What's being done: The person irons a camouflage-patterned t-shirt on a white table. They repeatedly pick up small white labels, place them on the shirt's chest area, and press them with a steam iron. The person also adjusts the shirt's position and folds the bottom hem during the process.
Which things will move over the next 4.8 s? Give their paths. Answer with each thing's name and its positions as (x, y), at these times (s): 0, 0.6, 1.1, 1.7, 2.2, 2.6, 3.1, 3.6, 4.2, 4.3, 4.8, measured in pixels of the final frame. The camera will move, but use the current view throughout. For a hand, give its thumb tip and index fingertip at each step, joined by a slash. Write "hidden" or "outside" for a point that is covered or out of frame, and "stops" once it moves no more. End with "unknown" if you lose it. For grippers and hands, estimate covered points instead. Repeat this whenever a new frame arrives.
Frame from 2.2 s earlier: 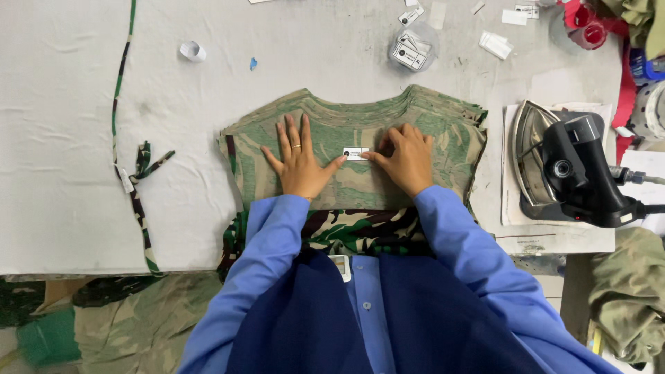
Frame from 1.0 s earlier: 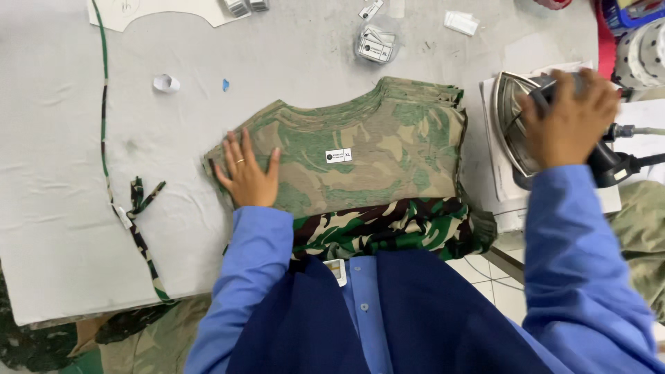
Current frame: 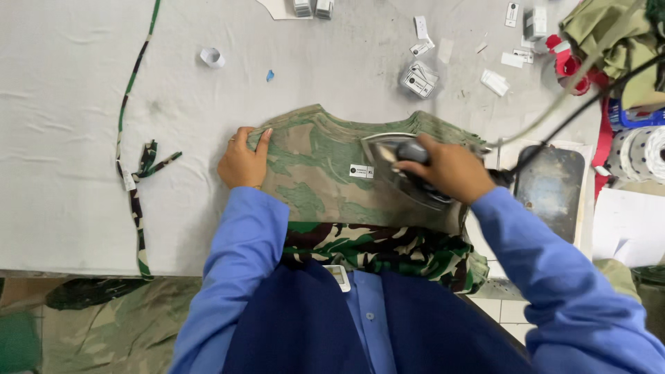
black steam iron: (421, 171) (554, 197) stops
camouflage shirt panel: hidden hidden (359, 250) (370, 198) (359, 260) (362, 264) (367, 220) (363, 178) stops
left hand: (272, 133)/(254, 136) (296, 155)/(274, 134) (367, 257)/(366, 238) (258, 172)/(259, 164) (278, 289)/(275, 288) (268, 288)/(271, 285) (254, 211)/(253, 209) (283, 133)/(271, 132) (334, 169)/(325, 136) (325, 162)/(308, 129) (325, 159)/(308, 126)
right hand: (398, 169)/(418, 149) (505, 182)/(530, 164) (373, 266)/(384, 246) (491, 190)/(489, 185) (451, 298)/(444, 295) (468, 278)/(458, 268) (490, 215)/(492, 221) (454, 149)/(459, 147) (417, 91)/(424, 79) (422, 81)/(427, 81) (438, 68)/(436, 68)

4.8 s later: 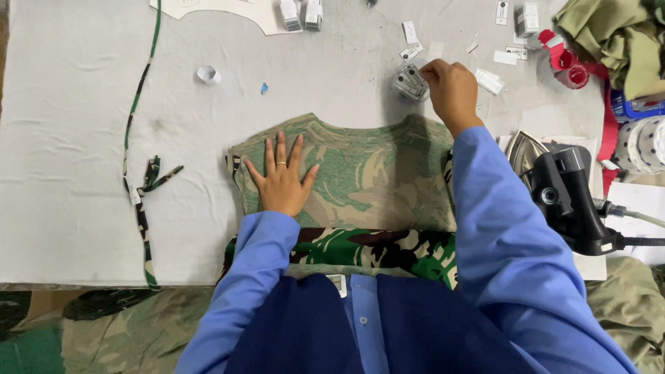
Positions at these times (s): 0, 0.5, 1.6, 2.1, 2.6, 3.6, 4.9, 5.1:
black steam iron: (559, 193) (559, 193) (559, 193) (559, 193) (559, 193) (559, 193) (393, 175) (341, 177)
small white label: hidden (420, 79) (342, 161) (342, 168) (359, 189) (359, 176) hidden hidden
small white label: hidden (420, 78) (356, 162) (417, 70) (418, 78) (418, 78) hidden hidden
left hand: (318, 167)/(300, 137) (318, 168)/(300, 137) (337, 160)/(344, 166) (342, 168)/(340, 169) (356, 192)/(355, 179) (344, 181)/(306, 142) (267, 147)/(253, 145) (265, 148)/(255, 146)
right hand: (426, 73)/(424, 72) (428, 76)/(427, 74) (367, 166)/(368, 156) (427, 82)/(439, 64) (364, 188)/(363, 180) (368, 180)/(392, 169) (365, 191)/(368, 163) (312, 188)/(320, 159)

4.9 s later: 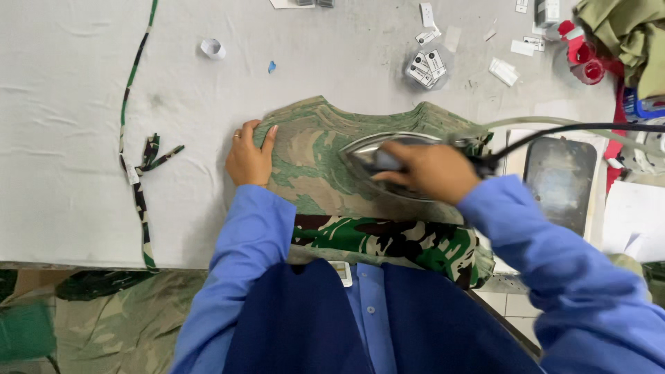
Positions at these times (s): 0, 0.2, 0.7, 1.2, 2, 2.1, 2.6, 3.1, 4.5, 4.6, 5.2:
black steam iron: (405, 164) (351, 163) (556, 191) stops
camouflage shirt panel: hidden hidden hidden (358, 241) (361, 168) stops
left hand: (275, 128)/(259, 125) (273, 129)/(261, 126) (279, 145)/(258, 120) (351, 211)/(352, 197) (296, 144)/(280, 138) (286, 134)/(279, 129) (356, 180)/(363, 152) (322, 165)/(311, 129) (352, 165)/(319, 128) stops
right hand: (377, 179)/(381, 150) (322, 173)/(331, 144) (550, 151)/(570, 147) (381, 263)/(380, 259) (441, 158)/(447, 154) (464, 145)/(464, 140) (394, 192)/(401, 168) (396, 173)/(401, 139) (378, 164)/(403, 153) stops

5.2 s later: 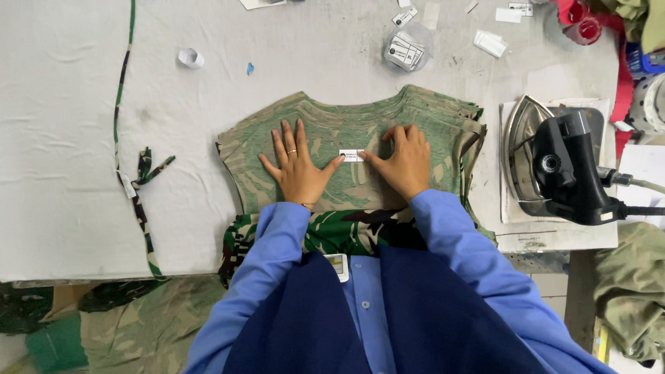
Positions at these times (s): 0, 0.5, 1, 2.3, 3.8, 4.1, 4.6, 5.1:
black steam iron: (558, 163) (558, 161) (364, 151) (562, 163) stops
camouflage shirt panel: hidden hidden hidden (353, 238) (358, 161) (352, 161) stops
left hand: (339, 161)/(299, 123) (279, 137)/(256, 121) (263, 126)/(256, 119) (380, 256)/(368, 241) (279, 120)/(270, 120) (363, 209)/(369, 187) (305, 134)/(282, 107) (305, 133)/(281, 107)
right hand: (362, 157)/(388, 141) (558, 130)/(590, 120) (331, 173)/(340, 136) (380, 230)/(383, 228) (460, 118)/(466, 120) (393, 162)/(398, 139) (409, 59)/(413, 55) (421, 51)/(426, 43)

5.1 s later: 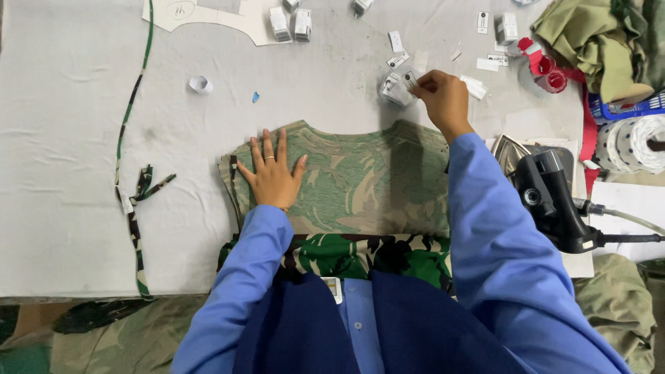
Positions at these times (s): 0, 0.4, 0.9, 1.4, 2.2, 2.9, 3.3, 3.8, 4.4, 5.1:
black steam iron: (540, 195) (540, 195) (540, 195) (540, 195) (540, 195) (480, 171) (351, 179) (543, 197) stops
small white label: (410, 82) (352, 189) (350, 181) (350, 180) (350, 180) (350, 181) (350, 181) (350, 181) (350, 181) hidden
camouflage shirt panel: hidden hidden hidden hidden hidden hidden hidden hidden (347, 255) (345, 186)
left hand: (304, 157)/(283, 132) (329, 200)/(326, 169) (338, 182)/(302, 145) (340, 186)/(303, 144) (341, 185)/(309, 146) (268, 150)/(253, 145) (264, 149)/(253, 148) (266, 152)/(250, 148) (361, 274)/(353, 256) (266, 158)/(258, 155)
right hand: (413, 90)/(417, 84) (361, 186)/(355, 179) (361, 188)/(380, 171) (362, 183)/(382, 169) (362, 181)/(383, 173) (464, 159)/(484, 149) (320, 204)/(332, 173) (533, 168)/(557, 168) (368, 253)/(370, 256) (428, 162)/(435, 160)

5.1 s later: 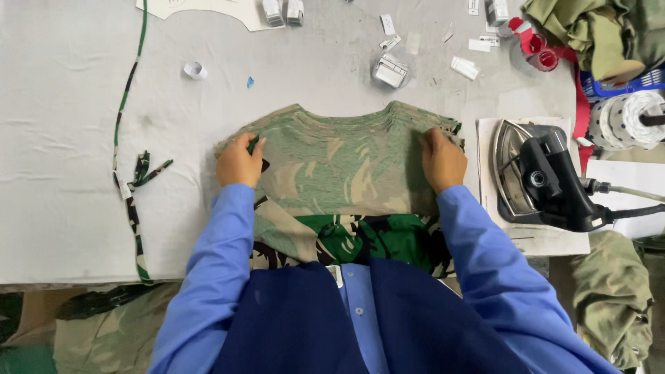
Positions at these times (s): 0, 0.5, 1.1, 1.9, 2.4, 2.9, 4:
small white label: hidden hidden hidden (343, 152) (324, 148) (352, 165) (345, 159)
small white label: hidden hidden hidden (348, 148) (388, 55) (392, 67) (392, 67)
left hand: (262, 142)/(253, 140) (309, 158)/(317, 137) (295, 141)/(271, 117) (344, 160)/(340, 160) (330, 158)/(325, 153) (342, 168)/(333, 153) (332, 167)/(294, 125)
right hand: (423, 142)/(429, 140) (396, 145)/(400, 132) (397, 70)/(400, 65) (362, 151)/(373, 132) (388, 62)/(400, 44) (354, 159)/(355, 155) (354, 163)/(375, 153)

